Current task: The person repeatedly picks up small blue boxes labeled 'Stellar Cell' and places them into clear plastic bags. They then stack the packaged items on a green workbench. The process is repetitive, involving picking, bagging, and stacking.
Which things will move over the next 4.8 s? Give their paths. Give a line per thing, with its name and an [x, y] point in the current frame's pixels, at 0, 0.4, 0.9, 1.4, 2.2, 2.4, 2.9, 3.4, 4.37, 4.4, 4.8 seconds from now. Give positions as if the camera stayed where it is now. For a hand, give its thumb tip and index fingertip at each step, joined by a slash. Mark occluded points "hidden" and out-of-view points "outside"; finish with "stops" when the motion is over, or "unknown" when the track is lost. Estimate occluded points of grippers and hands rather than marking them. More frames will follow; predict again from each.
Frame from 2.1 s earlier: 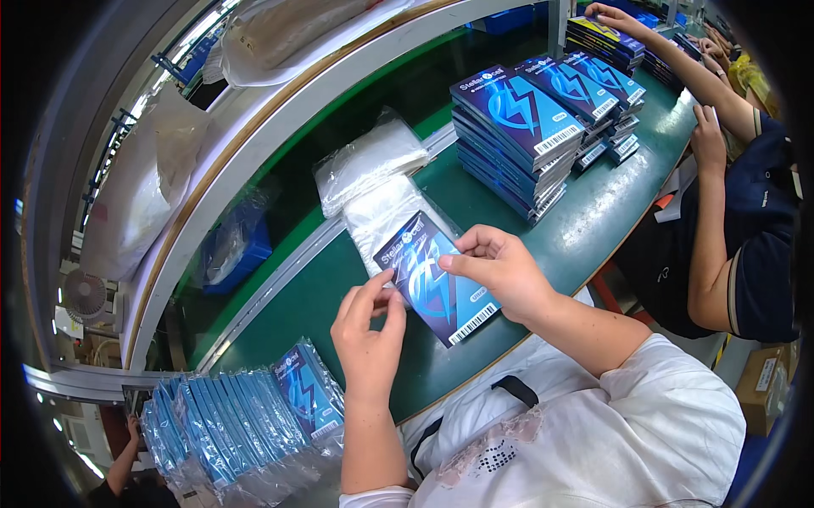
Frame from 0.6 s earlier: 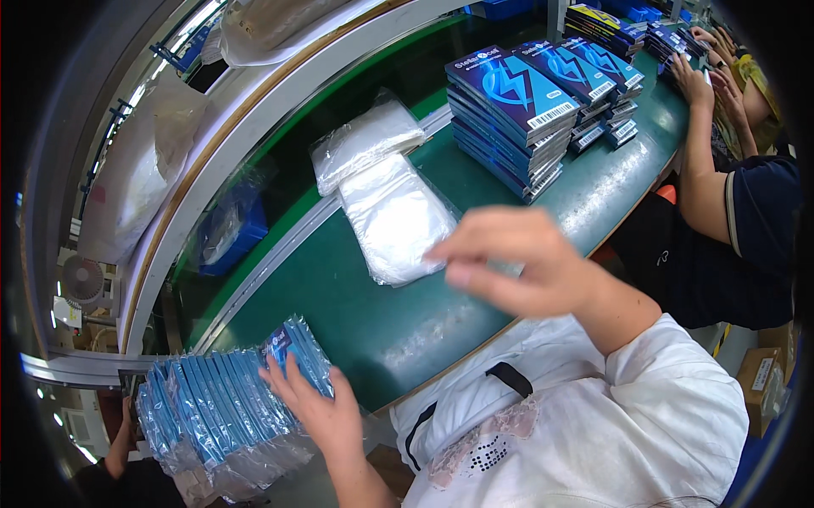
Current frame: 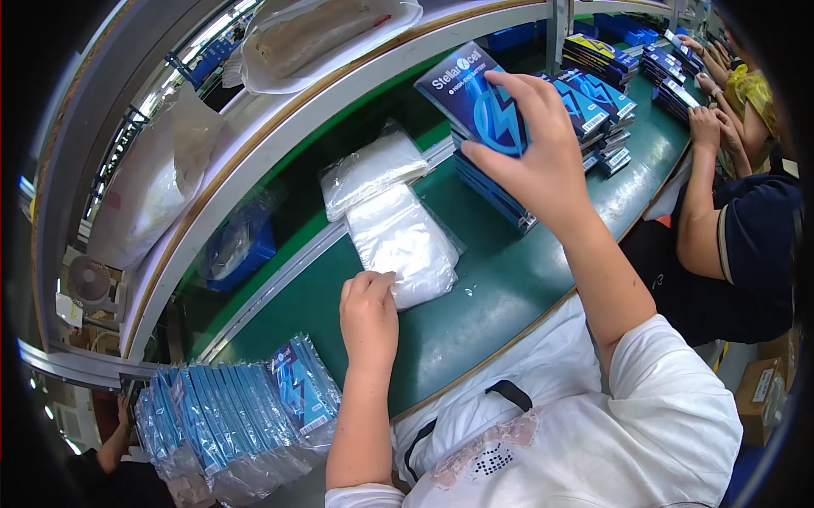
blue Stellar Cell box: [483, 104] [455, 311] [447, 307] [438, 307] [445, 298] [441, 293] [392, 291] [451, 292] [290, 388] stops
blue Stellar Cell box: hidden [506, 130] [506, 130] [506, 130] [506, 130] [506, 130] [506, 130] [506, 130] [506, 130] [503, 126] [481, 220]
clear plastic bag: [401, 246] [397, 235] [395, 233] [391, 232] [389, 241] [391, 242] [368, 268] [440, 307] [293, 393] stops
left hand: [387, 290]/[391, 275] [388, 276]/[387, 268] [390, 291]/[395, 260] [389, 285]/[391, 267] [378, 278]/[378, 268] [384, 289]/[385, 273] [367, 291]/[366, 269] [381, 323]/[420, 297] [399, 306]/[400, 289] [402, 303]/[405, 288] [390, 288]/[388, 271]
right hand: [473, 146]/[499, 81] [455, 277]/[431, 275] [441, 281]/[419, 270] [435, 283]/[410, 267] [438, 277]/[427, 254] [436, 269]/[431, 254] [418, 316]/[417, 269] [426, 358]/[410, 348] [491, 146]/[516, 89] [491, 156]/[517, 97] [495, 194]/[462, 181]

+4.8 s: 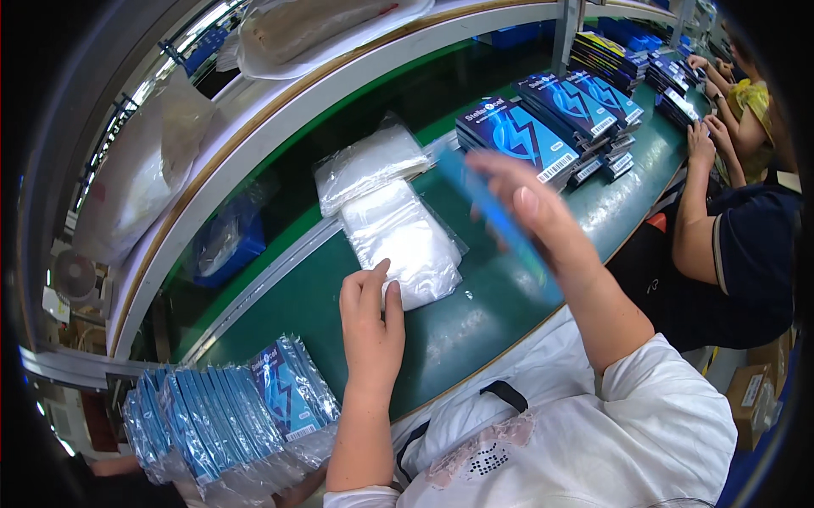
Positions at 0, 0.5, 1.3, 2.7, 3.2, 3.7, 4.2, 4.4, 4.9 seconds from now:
blue Stellar Cell box: [499, 222] [447, 321] [467, 331] [427, 311] [275, 379] stops
blue Stellar Cell box: [519, 137] [519, 137] [519, 137] [519, 137] [519, 137] [510, 133] [503, 229] [463, 300] [448, 310]
clear plastic bag: [399, 245] [396, 234] [399, 240] [425, 320] [278, 385] stops
left hand: [390, 287]/[389, 269] [391, 298]/[392, 284] [392, 294]/[394, 282] [401, 353]/[408, 316] [309, 401]/[266, 376] [399, 296]/[404, 280] [387, 296]/[392, 278] [386, 284]/[386, 270] [380, 289]/[380, 275]
right hand: [515, 196]/[475, 178] [456, 303]/[423, 272] [466, 309]/[433, 282] [420, 446]/[389, 450] [468, 337]/[448, 323] [495, 150]/[521, 107] [515, 183]/[451, 221] [469, 265]/[442, 256] [448, 288]/[421, 267]

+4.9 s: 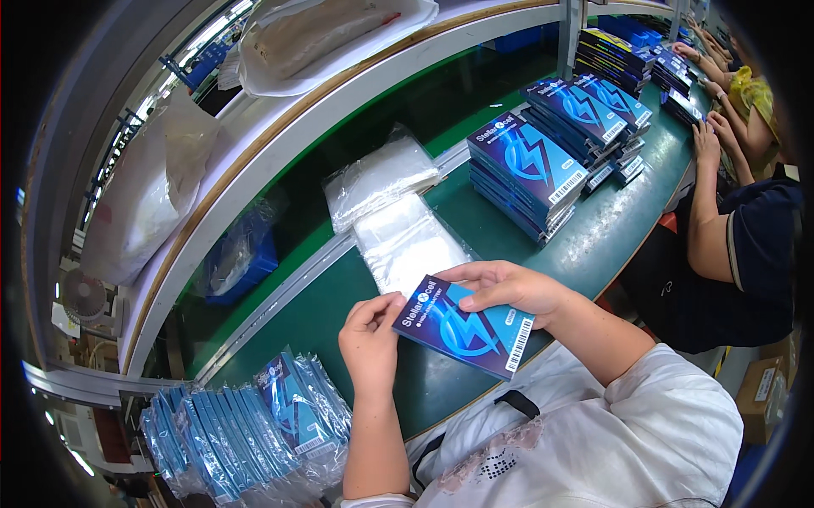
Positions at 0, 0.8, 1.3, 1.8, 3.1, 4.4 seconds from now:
blue Stellar Cell box: [464, 326] [423, 318] [519, 287] [286, 400] [286, 408] [286, 408]
blue Stellar Cell box: [528, 157] [528, 157] [528, 157] [528, 157] [502, 301] [458, 343]
clear plastic bag: [407, 251] [383, 290] [508, 319] [289, 410] stops
left hand: [395, 307]/[394, 293] [394, 326]/[398, 304] [430, 350]/[458, 325] [316, 422]/[275, 398] [406, 309]/[407, 292] [407, 308]/[408, 300]
right hand: [463, 306]/[435, 284] [439, 333]/[450, 314] [492, 350]/[468, 336] [450, 418]/[419, 401] [499, 269]/[472, 281] [463, 324]/[426, 298]

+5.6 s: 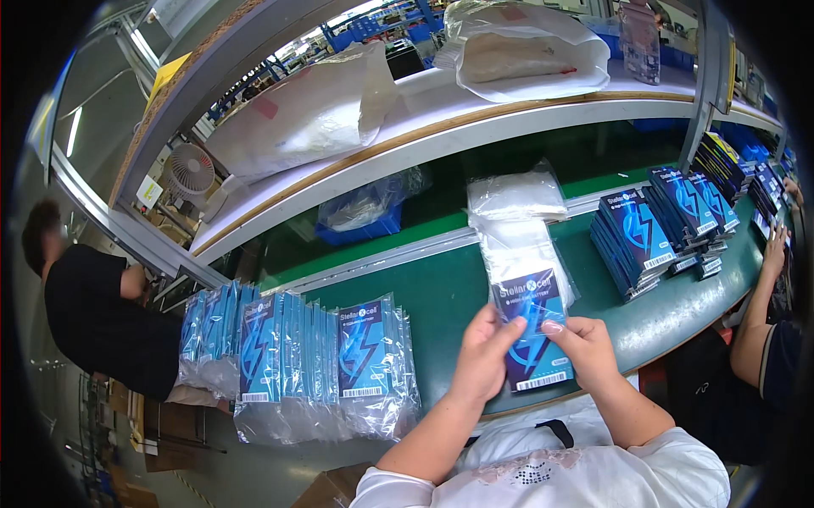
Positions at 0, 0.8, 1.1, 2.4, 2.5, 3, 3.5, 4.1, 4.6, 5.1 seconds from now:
blue Stellar Cell box: [533, 330] [476, 317] [368, 344] [365, 345] [365, 345] [365, 345] [365, 345] [365, 345] hidden hidden
blue Stellar Cell box: [637, 229] [637, 229] [637, 229] [558, 349] [545, 365] [552, 339] [519, 333] [609, 322] [350, 336] [361, 344]
clear plastic bag: [525, 295] [477, 323] [371, 350] [365, 350] [365, 350] [365, 350] [365, 350] [365, 350] hidden hidden
clear plastic bag: hidden [539, 273] [539, 273] [540, 261] [539, 262] [528, 267] [512, 299] [600, 334] [355, 341] [362, 350]
left hand: [517, 318]/[517, 297] [455, 373]/[441, 311] [374, 374]/[358, 341] [509, 306]/[511, 295] [508, 307]/[512, 295] [499, 311]/[501, 304] [509, 325]/[500, 298] [520, 340]/[548, 331] [357, 372]/[327, 328] [498, 357]/[498, 323]
right hand: [542, 334]/[538, 333] [510, 436]/[482, 406] [529, 404]/[514, 375] [572, 327]/[546, 315] [557, 344]/[529, 322] [561, 322]/[553, 297] [535, 332]/[537, 340] [574, 359]/[567, 347] [525, 406]/[509, 376] [624, 236]/[636, 210]

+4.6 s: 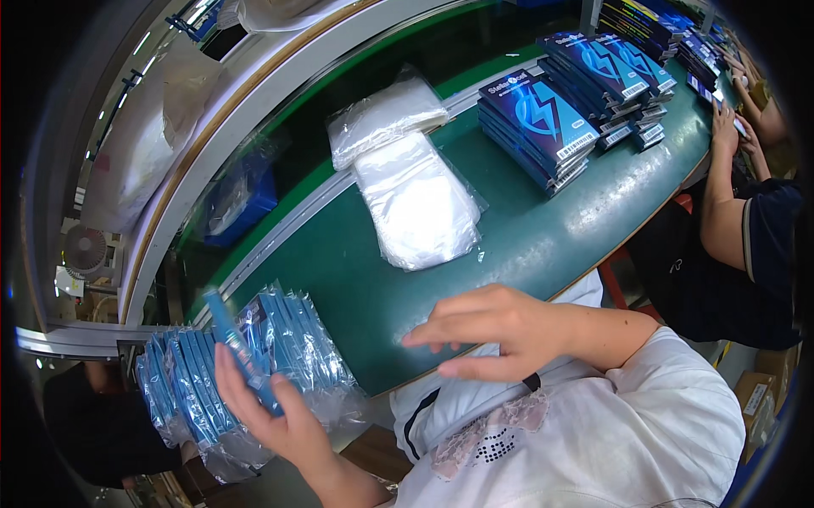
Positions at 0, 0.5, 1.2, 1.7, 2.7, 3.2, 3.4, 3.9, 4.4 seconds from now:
blue Stellar Cell box: [539, 113] [539, 113] [528, 211] [476, 271] [434, 195] [429, 279] [282, 325] [256, 355] [256, 355]
clear plastic bag: [416, 202] [416, 202] [397, 210] [409, 194] [433, 205] [426, 291] [284, 333] [259, 361] [259, 361]
left hand: [269, 382]/[220, 352] [406, 313]/[390, 275] [415, 236]/[409, 216] [406, 241]/[405, 235] [451, 297]/[478, 275] [416, 331]/[403, 271] [308, 369]/[263, 322] [230, 406]/[177, 384] [205, 379]/[166, 374]
right hand: [449, 370]/[414, 343] [522, 121]/[530, 84] [522, 168]/[478, 194] [475, 246]/[446, 223] [475, 271]/[461, 188] [448, 412]/[421, 409] [453, 386]/[426, 372] [454, 349]/[441, 338] [459, 334]/[447, 324]

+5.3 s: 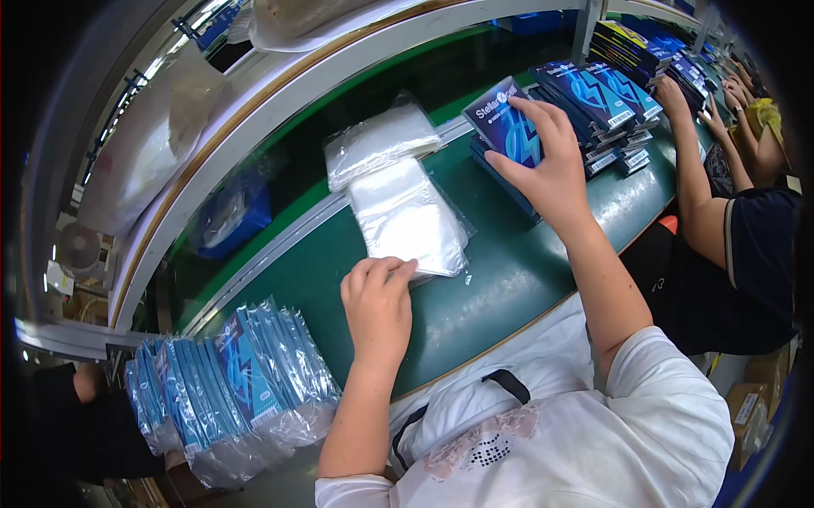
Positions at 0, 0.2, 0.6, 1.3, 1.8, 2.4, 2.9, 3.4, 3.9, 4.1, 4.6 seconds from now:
blue Stellar Cell box: [509, 127] [520, 204] [451, 327] [443, 271] [418, 251] [381, 304] [239, 367] [245, 373] stops
blue Stellar Cell box: hidden [529, 157] [529, 157] [529, 157] [529, 157] [529, 157] [529, 157] [510, 151] [482, 304] [451, 323] [459, 295]
clear plastic bag: [407, 221] [409, 223] [408, 216] [412, 232] [406, 239] [380, 314] [242, 373] [247, 378] stops
left hand: [404, 282]/[410, 264] [401, 271]/[402, 253] [398, 271]/[400, 259] [407, 287]/[400, 274] [416, 298]/[423, 271] [368, 358]/[336, 291] [271, 390]/[233, 360] [402, 284]/[402, 267] [399, 271]/[398, 254] [401, 271]/[402, 261] [396, 285]/[392, 275]
right hand: [496, 154]/[517, 101] [533, 167]/[488, 160] [454, 302]/[418, 279] [456, 254]/[461, 255] [453, 314]/[444, 199] [443, 435]/[388, 399] [474, 311]/[455, 293] [503, 177]/[516, 124] [482, 267]/[450, 265] [453, 293]/[420, 271] [458, 267]/[452, 250]

